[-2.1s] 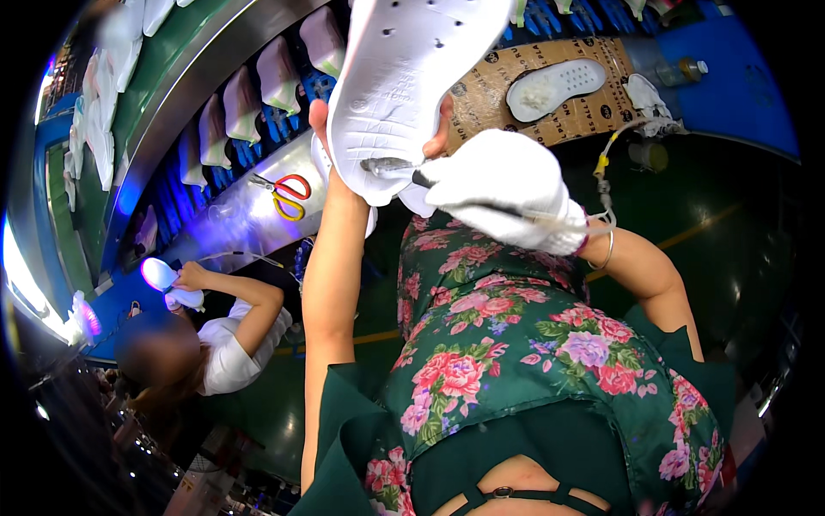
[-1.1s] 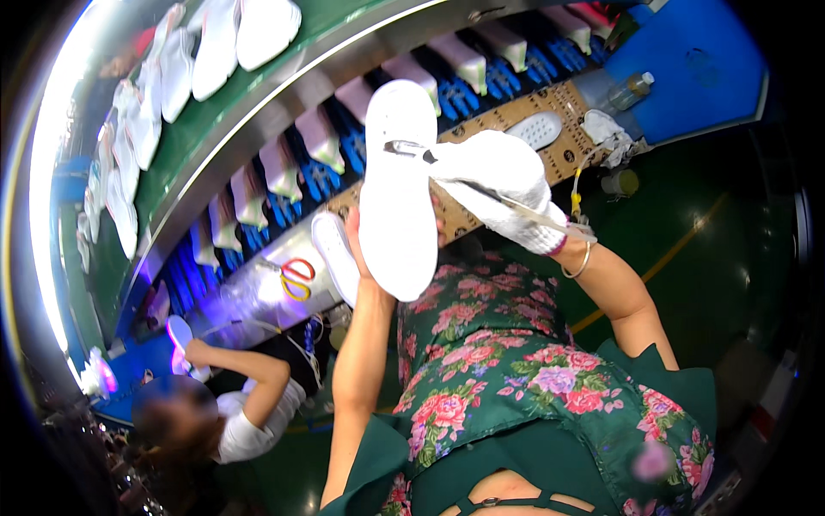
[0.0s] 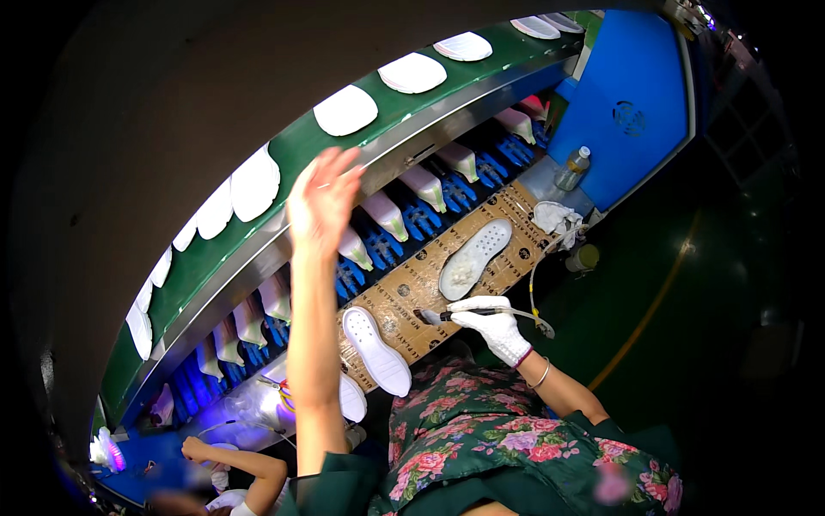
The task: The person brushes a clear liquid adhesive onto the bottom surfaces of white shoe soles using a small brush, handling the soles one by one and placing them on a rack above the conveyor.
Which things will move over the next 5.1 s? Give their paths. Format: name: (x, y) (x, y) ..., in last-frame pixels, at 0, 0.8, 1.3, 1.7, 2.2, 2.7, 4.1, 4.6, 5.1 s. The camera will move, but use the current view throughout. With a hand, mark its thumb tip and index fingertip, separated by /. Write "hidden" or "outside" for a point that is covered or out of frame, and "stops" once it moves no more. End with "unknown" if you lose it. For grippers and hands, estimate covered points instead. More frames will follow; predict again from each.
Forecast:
glue brush with tube: (449, 315) (373, 341) (341, 363) (320, 330) (324, 377) (338, 396) (357, 400) (364, 404) (370, 393)
white shoe sole: (255, 183) (316, 399) (370, 394) (357, 371) (339, 373) (312, 367) (309, 340) (349, 340) (366, 341)
left hand: (314, 160)/(335, 148) (236, 379)/(244, 359) (321, 395)/(389, 361) (311, 381)/(342, 334) (289, 390)/(322, 334) (277, 388)/(333, 341) (254, 351)/(295, 290) (303, 316)/(364, 312) (354, 303)/(377, 310)
right hand: (457, 316)/(453, 307) (400, 335)/(386, 323) (364, 366)/(354, 350) (350, 354)/(328, 346) (358, 392)/(330, 395) (367, 409)/(348, 403) (378, 414)/(359, 411) (385, 422)/(370, 423) (392, 399)/(374, 400)

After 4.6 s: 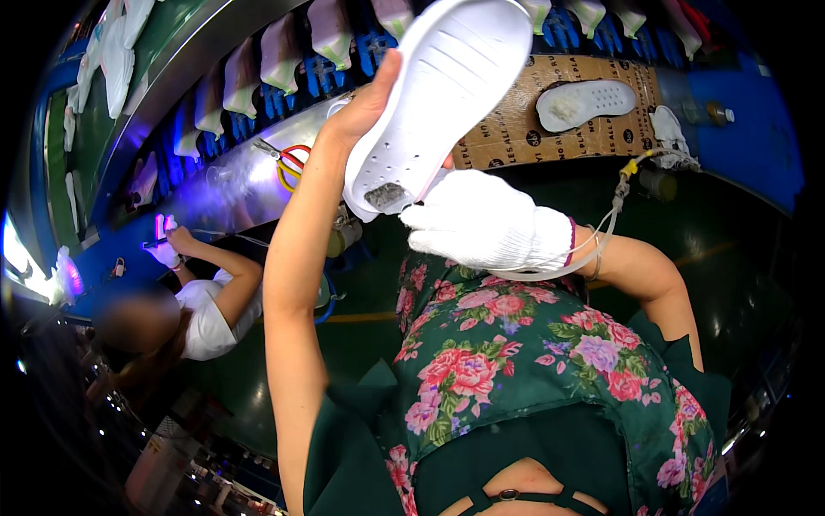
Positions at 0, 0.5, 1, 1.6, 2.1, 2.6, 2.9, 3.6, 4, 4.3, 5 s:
glue brush with tube: (415, 206) (437, 195) (488, 101) (479, 153) (433, 74) (428, 89) (435, 85) (434, 125) (430, 170) (437, 185) (446, 213)
white shoe sole: (432, 110) (443, 121) (451, 125) (434, 104) hidden hidden hidden (389, 70) (391, 66) (397, 63) (470, 86)
left hand: (378, 52)/(456, 85) (456, 65)/(464, 92) (432, 101)/(467, 93) (367, 154)/(442, 93) unknown
right hand: (433, 241)/(416, 237) (462, 216)/(442, 208) (511, 114)/(501, 96) (503, 189)/(496, 171) (448, 140)/(438, 113) (457, 140)/(450, 94) (421, 179)/(427, 94) (467, 178)/(468, 126) (448, 206)/(435, 192) (459, 215)/(443, 205) (467, 248)/(455, 243)

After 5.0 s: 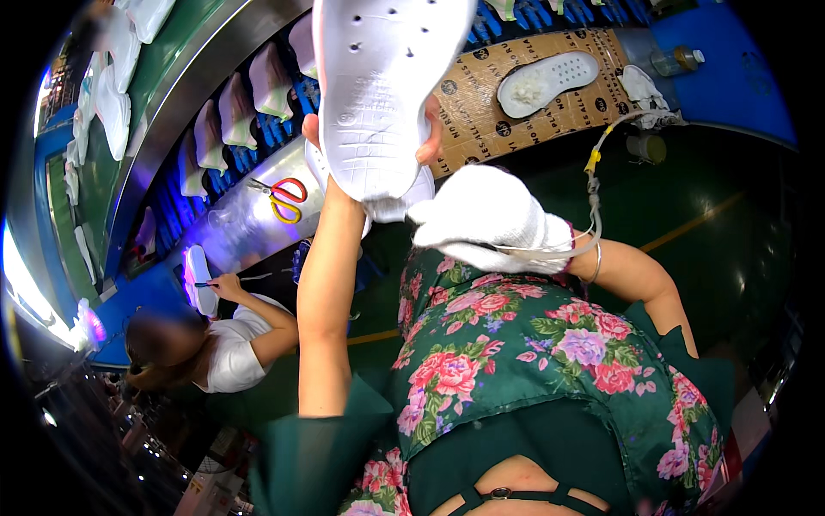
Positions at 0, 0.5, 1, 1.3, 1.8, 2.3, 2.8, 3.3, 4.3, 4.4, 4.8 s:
glue brush with tube: (412, 214) (409, 228) (453, 86) (490, 122) (504, 128) (488, 147) (458, 151) (446, 155) (466, 146) (471, 149) (485, 148)
white shoe sole: (380, 90) (426, 83) (405, 94) (393, 90) hidden hidden hidden hidden hidden hidden hidden
left hand: (276, 126)/(424, 90) (306, 101)/(426, 73) (335, 106)/(420, 83) (304, 147)/(420, 86) outside outside (147, 62)/(134, 65) (181, 37)/(173, 19) outside outside outside
right hand: (441, 243)/(426, 241) (440, 253)/(427, 247) (478, 110)/(470, 94) (516, 136)/(509, 117) (515, 138)/(514, 123) (497, 152)/(495, 139) (468, 153)/(465, 142) (456, 156)/(451, 147) (476, 144)/(472, 136) (482, 149)/(477, 139) (494, 149)/(491, 140)

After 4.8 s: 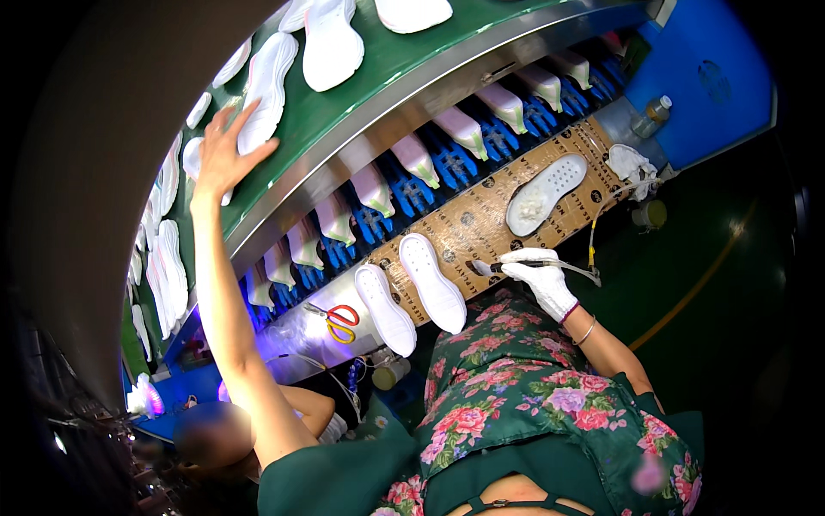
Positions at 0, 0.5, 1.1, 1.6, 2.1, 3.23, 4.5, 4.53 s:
glue brush with tube: (499, 267) (499, 273) (492, 259) (506, 228) (486, 266) (469, 246) (430, 259) (426, 269)
white shoe sole: (331, 45) (331, 45) (213, 184) (229, 212) (391, 313) (452, 268) (435, 274) (432, 275)
white shoe sole: (266, 90) (203, 206) stops
left hand: (266, 141)/(257, 100) (355, 42)/(345, 24) (229, 167)/(212, 155) (248, 273)/(242, 265) (302, 307)/(314, 285) (394, 267)/(433, 231) (390, 287)/(421, 243) (388, 289)/(418, 245)
right hand: (506, 266)/(503, 259) (505, 273)/(503, 266) (503, 255)/(498, 247) (521, 222)/(514, 214) (508, 257)/(501, 247) (487, 256)/(484, 241) (453, 286)/(439, 277) (449, 297)/(435, 290)

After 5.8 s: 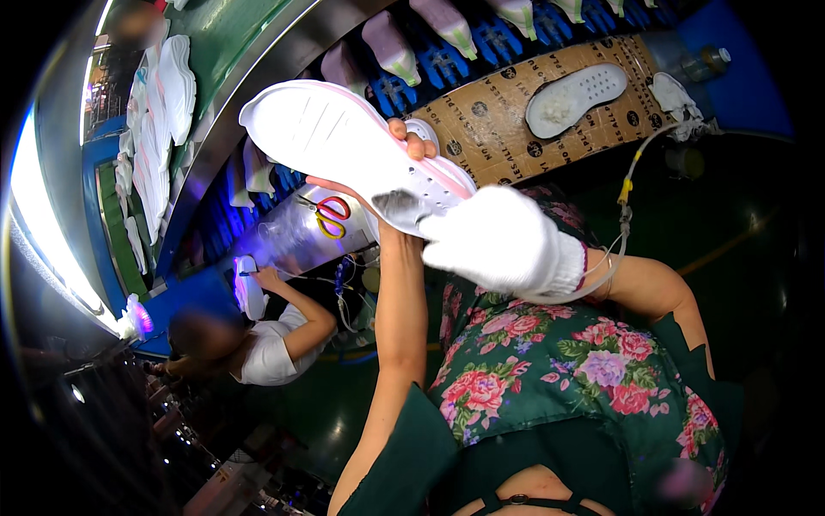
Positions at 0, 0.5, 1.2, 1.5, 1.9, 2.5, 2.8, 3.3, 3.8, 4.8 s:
glue brush with tube: (425, 222) (436, 255) (437, 248) (437, 235) (447, 240) (474, 153) (480, 154) (470, 175) (429, 119) (432, 132)
white shoe sole: (358, 152) (369, 147) (418, 141) (454, 147) (466, 161) (428, 145) (443, 165) (434, 157) (444, 150) (435, 126)
left hand: (302, 187)/(392, 134) (305, 170)/(385, 109) (339, 120)/(451, 105) (393, 106)/(461, 111) (456, 112)/(474, 125) (384, 124)/(454, 119) (425, 153)/(462, 136) (392, 196)/(446, 134) (408, 185)/(457, 130) (408, 164)/(450, 112)
right hand: (449, 255)/(431, 249) (469, 274)/(452, 269) (459, 274)/(441, 269) (462, 263)/(446, 260) (470, 261)/(454, 264) (498, 167)/(491, 145) (501, 169)/(494, 159) (496, 202)/(487, 186) (455, 175)/(432, 149) (460, 173)/(448, 151)

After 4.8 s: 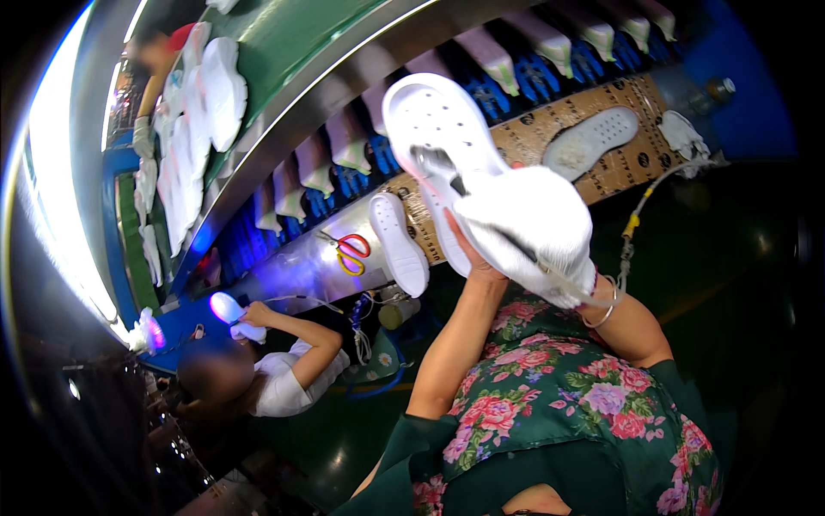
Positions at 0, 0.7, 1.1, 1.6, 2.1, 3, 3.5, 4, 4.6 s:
glue brush with tube: (459, 186) (450, 228) (456, 252) (471, 240) (467, 271) (474, 259) (495, 217) (563, 199) (543, 196)
white shoe sole: (458, 174) (428, 168) (422, 171) (418, 149) (432, 150) (457, 140) (456, 181) outside hidden
left hand: (432, 211)/(471, 160) (387, 204)/(456, 136) (379, 199)/(450, 135) (366, 196)/(466, 143) (350, 174)/(474, 142) (385, 150)/(477, 131) (384, 201)/(454, 164) outside (247, 140)/(230, 130)
right hand: (483, 224)/(473, 205) (479, 254)/(466, 238) (482, 262)/(472, 246) (490, 269)/(478, 262) (491, 286)/(482, 276) (495, 260)/(492, 248) (524, 229)/(520, 211) (576, 207)/(575, 195) (557, 193)/(552, 181)

